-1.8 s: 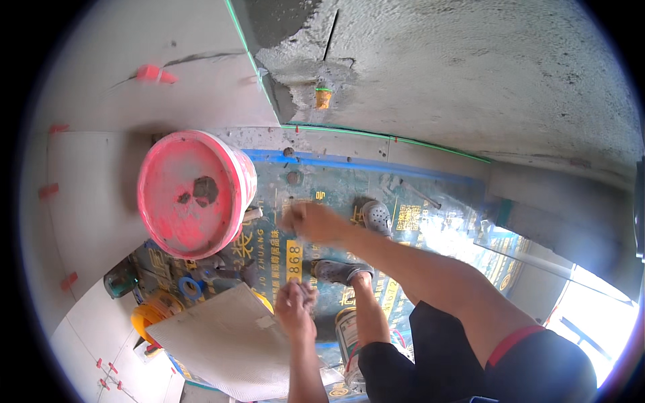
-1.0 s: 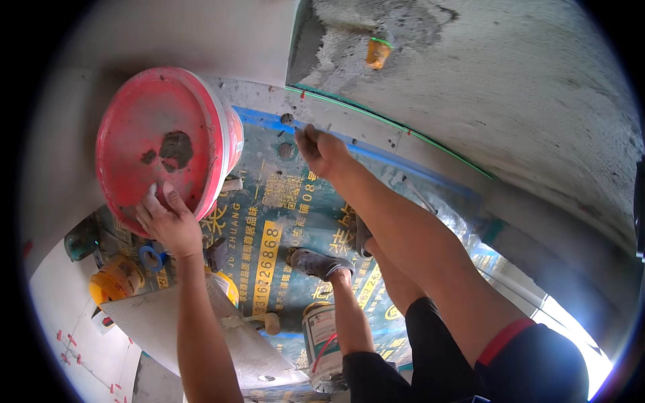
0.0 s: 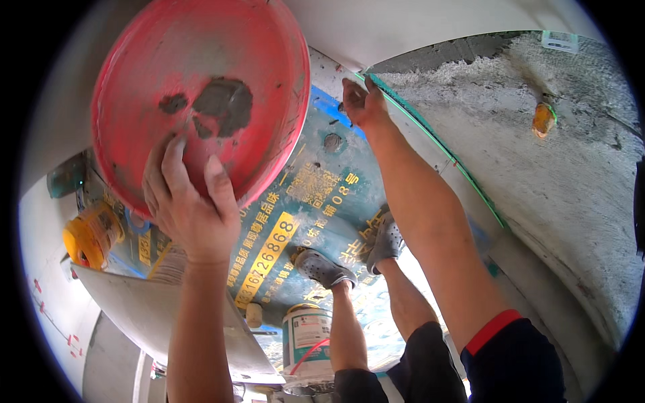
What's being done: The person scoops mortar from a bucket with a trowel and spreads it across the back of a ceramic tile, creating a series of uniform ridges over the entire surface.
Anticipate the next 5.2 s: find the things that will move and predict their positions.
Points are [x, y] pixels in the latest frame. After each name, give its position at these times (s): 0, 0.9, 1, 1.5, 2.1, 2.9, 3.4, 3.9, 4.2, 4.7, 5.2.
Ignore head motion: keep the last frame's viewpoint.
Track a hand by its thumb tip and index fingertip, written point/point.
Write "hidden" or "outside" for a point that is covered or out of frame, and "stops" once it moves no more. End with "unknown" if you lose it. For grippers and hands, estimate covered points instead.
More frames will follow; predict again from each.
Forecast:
trowel with yellow-green handle: hidden [304, 354] [304, 354] [286, 340] [298, 375] [315, 372] [319, 365] [324, 374] [319, 382] [309, 372] [300, 361]
left hand: [214, 158]/[179, 136] [391, 359]/[384, 357] [393, 361]/[386, 359] [372, 372]/[372, 366] [344, 381]/[341, 372] [347, 378]/[344, 368] [349, 377]/[343, 370] [344, 384]/[340, 375] [347, 380]/[345, 371] [347, 382]/[344, 371] [340, 385]/[335, 374]
right hand: [365, 80]/[352, 80] [362, 347]/[358, 340] [347, 380]/[344, 373] [298, 340]/[294, 335] [309, 381]/[306, 377] [328, 372]/[329, 371] [327, 363]/[330, 367] [316, 371]/[319, 374] [329, 385]/[331, 380] [309, 378]/[307, 372] [294, 346]/[294, 341]

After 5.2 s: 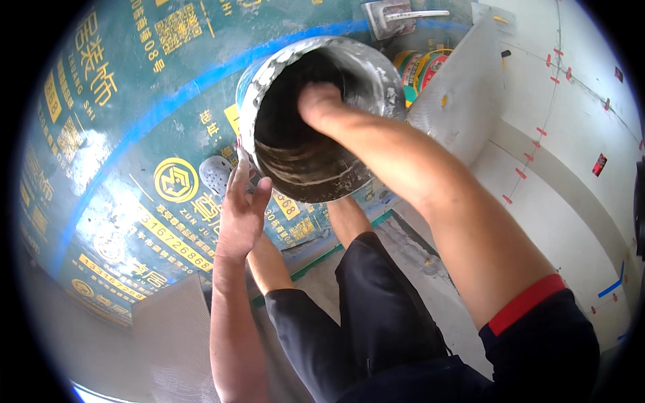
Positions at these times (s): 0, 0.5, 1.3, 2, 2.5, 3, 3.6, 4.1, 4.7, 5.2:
trowel with yellow-green handle: [314, 117] [312, 104] [293, 130] [293, 144] [384, 186] [464, 129] [354, 140] [328, 96] [312, 134] [288, 155]
open white and teal mortar bucket: [321, 119] [309, 131] [299, 136] [287, 140] [257, 141] [249, 141] [281, 137] [305, 135] [309, 139] [297, 142]
left hand: [267, 181]/[246, 158] [250, 189]/[236, 170] [265, 205]/[250, 166] [255, 214]/[236, 169] [235, 209]/[222, 172] [235, 195]/[212, 173] [253, 197]/[236, 164] [259, 197]/[232, 169] [260, 201]/[230, 171] [253, 204]/[234, 175]
right hand: [308, 107]/[305, 108] [316, 123]/[319, 127] [287, 144]/[293, 140] [299, 169]/[301, 158] [405, 219]/[404, 210] [457, 145]/[458, 147] [379, 180]/[387, 171] [328, 118]/[329, 117] [312, 154]/[323, 153] [285, 150]/[297, 171]

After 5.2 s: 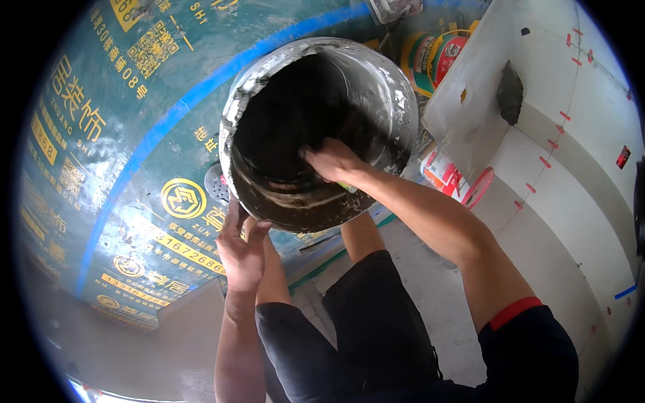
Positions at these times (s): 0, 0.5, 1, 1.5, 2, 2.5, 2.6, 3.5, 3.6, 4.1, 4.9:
trowel with yellow-green handle: [307, 153] [319, 151] [505, 179] [518, 167] [355, 107] [340, 120] [336, 124] [310, 149] [324, 168] [539, 143] [343, 126]
open white and teal mortar bucket: [319, 135] [314, 135] [291, 136] [275, 140] [314, 134] [319, 133] [309, 138] [312, 136] [311, 134] [276, 135] [312, 135]
left hand: [266, 222]/[244, 188] [256, 220]/[246, 195] [242, 217]/[235, 193] [232, 219]/[225, 201] [251, 212]/[240, 190] [272, 220]/[253, 189] [260, 224]/[249, 200] [253, 220]/[248, 201] [250, 214]/[244, 198] [226, 219]/[225, 212] [259, 210]/[249, 192]
right hand: [304, 149]/[318, 171] [340, 158]/[356, 162] [516, 217]/[500, 212] [501, 179]/[501, 178] [363, 138]/[365, 144] [305, 135]/[306, 134] [287, 151]/[287, 149] [321, 182]/[325, 174] [343, 204]/[345, 190] [538, 167]/[540, 167] [373, 174]/[377, 170]

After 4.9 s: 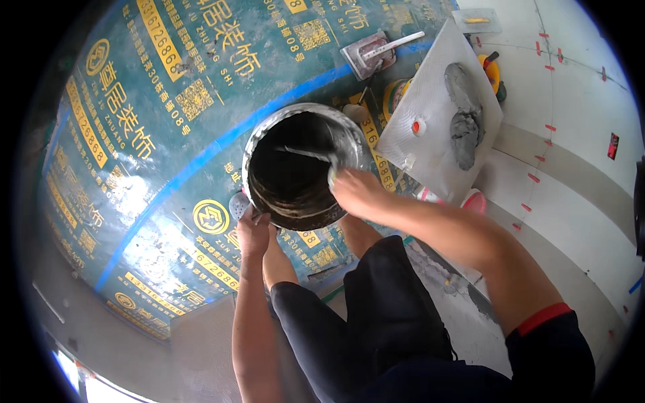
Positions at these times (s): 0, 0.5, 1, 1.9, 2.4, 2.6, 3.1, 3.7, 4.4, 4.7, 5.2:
trowel with yellow-green handle: [322, 158] [336, 148] [326, 158] [299, 183] [478, 204] [464, 168] [386, 173] [345, 174] [304, 175] [329, 212] [478, 180]
open white and teal mortar bucket: [305, 166] [309, 166] [311, 167] [297, 173] [276, 170] [277, 168] [305, 167] [309, 168] [307, 168] [255, 167] [162, 154]
left hand: [267, 215]/[262, 203] [272, 221]/[263, 208] [267, 223]/[262, 208] [261, 222]/[256, 209] [250, 218]/[245, 210] [245, 218]/[243, 210] [263, 214]/[260, 204] [272, 221]/[265, 204] [262, 217]/[257, 202] [188, 168]/[193, 156] [84, 172]/[84, 170]
right hand: [344, 190]/[348, 188] [334, 167]/[333, 167] [305, 162]/[311, 167] [295, 195]/[296, 197] [469, 223]/[473, 222] [454, 190]/[460, 190] [398, 224]/[406, 210] [318, 180]/[319, 178] [299, 197]/[305, 190] [344, 256]/[344, 252] [463, 200]/[467, 206]

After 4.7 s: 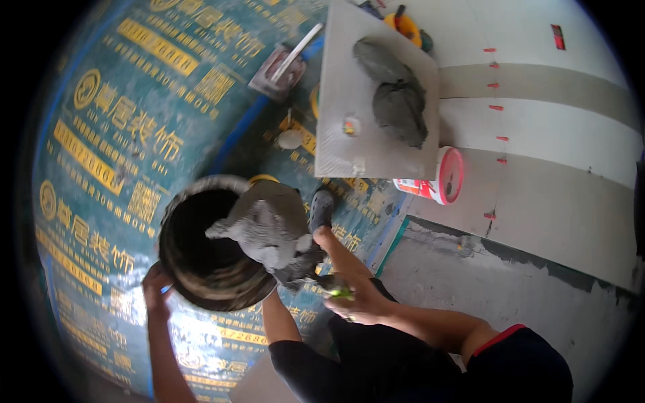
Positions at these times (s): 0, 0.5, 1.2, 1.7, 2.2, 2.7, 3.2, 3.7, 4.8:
trowel with yellow-green handle: [297, 264] [438, 146] [425, 116] [425, 145] [427, 125] [421, 93] [399, 84] [437, 87] [442, 91]
open white and teal mortar bucket: [222, 243] [141, 272] stops
left hand: [165, 277]/[165, 262] [90, 312]/[89, 309] [300, 152]/[281, 145] [294, 154]/[276, 154] [303, 156]/[286, 155] [312, 159]/[297, 160] [307, 159]/[291, 160] [303, 160]/[283, 162] [281, 167]/[258, 172]
right hand: [330, 299]/[330, 294] [431, 175]/[439, 177] [438, 140]/[444, 135] [436, 149]/[431, 166] [433, 125]/[428, 138] [427, 114]/[433, 116] [410, 98]/[415, 103] [438, 99]/[439, 111] [445, 101]/[444, 110]

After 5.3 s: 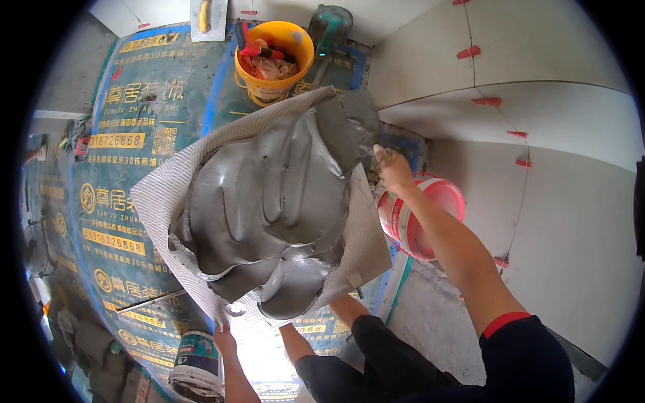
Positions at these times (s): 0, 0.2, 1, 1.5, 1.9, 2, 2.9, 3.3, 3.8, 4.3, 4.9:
trowel with yellow-green handle: [363, 129] [350, 121] [333, 105] [352, 183] [213, 263] [211, 264] [242, 126] [247, 175] [186, 184] [190, 224] [187, 263]
left hand: [227, 324]/[217, 326] [222, 328]/[213, 329] [223, 327]/[218, 330] [227, 325]/[221, 326] [231, 320]/[223, 322] [230, 321]/[222, 323] [232, 320]/[228, 322] [233, 321]/[227, 323] [233, 321]/[229, 322] [233, 316]/[228, 316] [233, 316]/[229, 316]
right hand: [376, 150]/[379, 167] [371, 141]/[384, 147] [344, 126]/[357, 128] [374, 190]/[371, 209] [225, 270]/[239, 269] [231, 276]/[246, 263] [258, 139]/[283, 132] [262, 176]/[287, 182] [194, 184]/[221, 191] [224, 237]/[226, 213] [205, 266]/[206, 240]

